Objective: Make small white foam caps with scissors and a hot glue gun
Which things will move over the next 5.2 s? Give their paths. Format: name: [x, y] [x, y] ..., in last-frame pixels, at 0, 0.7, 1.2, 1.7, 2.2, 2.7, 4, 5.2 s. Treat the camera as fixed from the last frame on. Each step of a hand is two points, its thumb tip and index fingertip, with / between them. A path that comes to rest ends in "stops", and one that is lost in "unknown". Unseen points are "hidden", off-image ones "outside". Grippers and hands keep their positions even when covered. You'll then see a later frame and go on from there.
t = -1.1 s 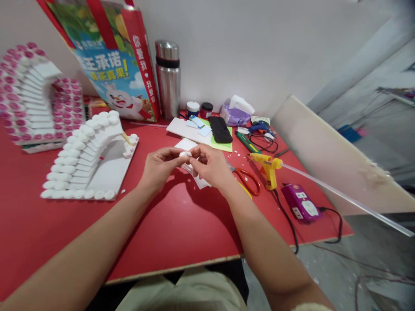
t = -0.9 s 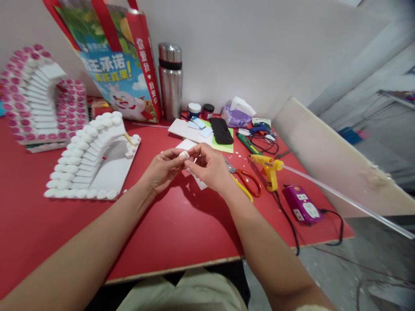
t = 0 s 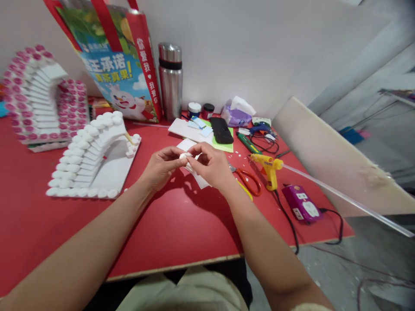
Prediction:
yellow hot glue gun: [268, 166] [268, 166] [268, 166] [270, 160] [216, 156] [212, 159] [213, 160] [216, 160]
left hand: [188, 160]/[184, 156] [191, 160]/[189, 157] [190, 158]/[190, 155] [183, 149]/[184, 151] [183, 149]/[183, 153] [186, 152]/[186, 152] stops
right hand: [186, 158]/[188, 157] [193, 155]/[197, 159] [266, 187]/[274, 186] [259, 164]/[260, 168] [213, 163]/[211, 172] [208, 167]/[210, 180] [209, 167]/[216, 183] [210, 167]/[218, 180]

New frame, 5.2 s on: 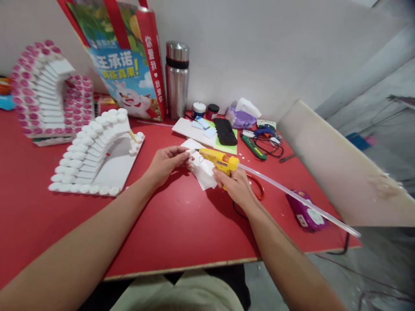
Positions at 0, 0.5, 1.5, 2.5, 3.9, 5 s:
small white foam cap piece: [192, 154] [192, 154] [190, 153] [191, 155] [195, 160] [196, 162]
yellow hot glue gun: [221, 162] [220, 162] [224, 161] hidden [269, 166] [269, 166]
left hand: [191, 154]/[190, 153] [191, 154]/[191, 153] [190, 152]/[189, 154] [190, 154]/[190, 154] [199, 161]/[197, 161] [197, 161]/[196, 161]

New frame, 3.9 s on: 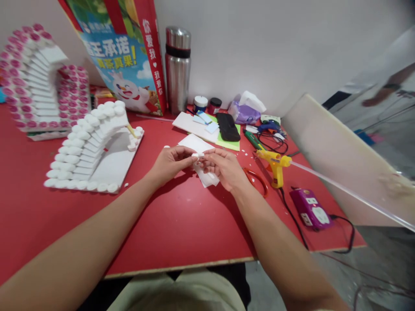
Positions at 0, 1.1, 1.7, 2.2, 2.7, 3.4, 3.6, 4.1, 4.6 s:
small white foam cap piece: [197, 156] [198, 158] [196, 157] [193, 157] [191, 156] [191, 156] [190, 154] [191, 150] [190, 150]
left hand: [201, 157]/[198, 157] [199, 157]/[198, 157] [200, 158]/[195, 158] [198, 161]/[189, 157] [199, 161]/[187, 158] [199, 159]/[188, 158] [197, 158]/[187, 156] [195, 154]/[186, 149] [194, 150]/[191, 149]
right hand: [204, 155]/[205, 155] [204, 158]/[203, 157] [201, 157]/[199, 158] [202, 160]/[193, 157] [203, 162]/[191, 158] [201, 162]/[191, 157] [200, 163]/[190, 156] [204, 162]/[195, 147] [203, 163]/[188, 149]

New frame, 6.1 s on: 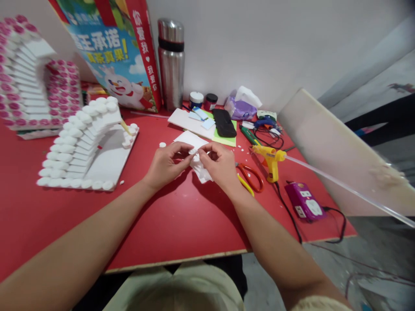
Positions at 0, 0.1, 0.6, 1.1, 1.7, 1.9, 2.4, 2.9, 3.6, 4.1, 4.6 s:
yellow hot glue gun: [270, 157] [270, 157] [270, 157] [270, 157] [270, 157] [270, 157] [270, 157] [277, 154] [230, 165] stops
right hand: [199, 152]/[199, 155] [199, 152]/[199, 155] [200, 154]/[200, 157] [198, 155]/[199, 155] [200, 156]/[201, 159] [200, 157]/[201, 160] [268, 177]/[275, 181] [268, 154]/[264, 162] [224, 174]/[235, 194] stops

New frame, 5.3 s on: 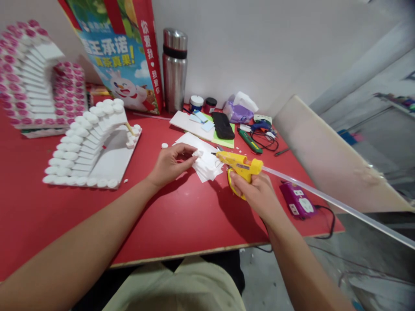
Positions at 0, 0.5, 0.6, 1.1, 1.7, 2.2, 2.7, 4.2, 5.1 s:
yellow hot glue gun: [241, 165] [264, 162] [267, 161] stops
left hand: [199, 158]/[198, 153] [202, 161]/[200, 155] [202, 161]/[200, 155] [203, 159]/[199, 154] [202, 161]/[202, 157] [203, 164]/[203, 160] [203, 161]/[200, 159] [202, 156]/[199, 152] [206, 163]/[203, 157]

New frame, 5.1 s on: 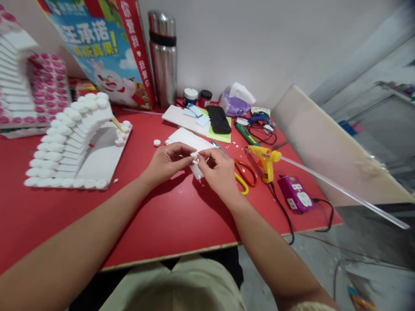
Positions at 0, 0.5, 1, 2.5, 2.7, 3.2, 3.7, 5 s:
yellow hot glue gun: [265, 157] [265, 157] hidden [226, 166] [226, 166] [225, 164] [232, 165] [269, 157]
left hand: [198, 159]/[196, 153] [194, 155]/[191, 152] [193, 154]/[190, 151] [195, 158]/[192, 154] [195, 157]/[192, 154] [194, 158]/[191, 154] [193, 156]/[189, 152] [188, 152]/[187, 147]
right hand: [200, 157]/[198, 158] [225, 159]/[222, 163] unknown

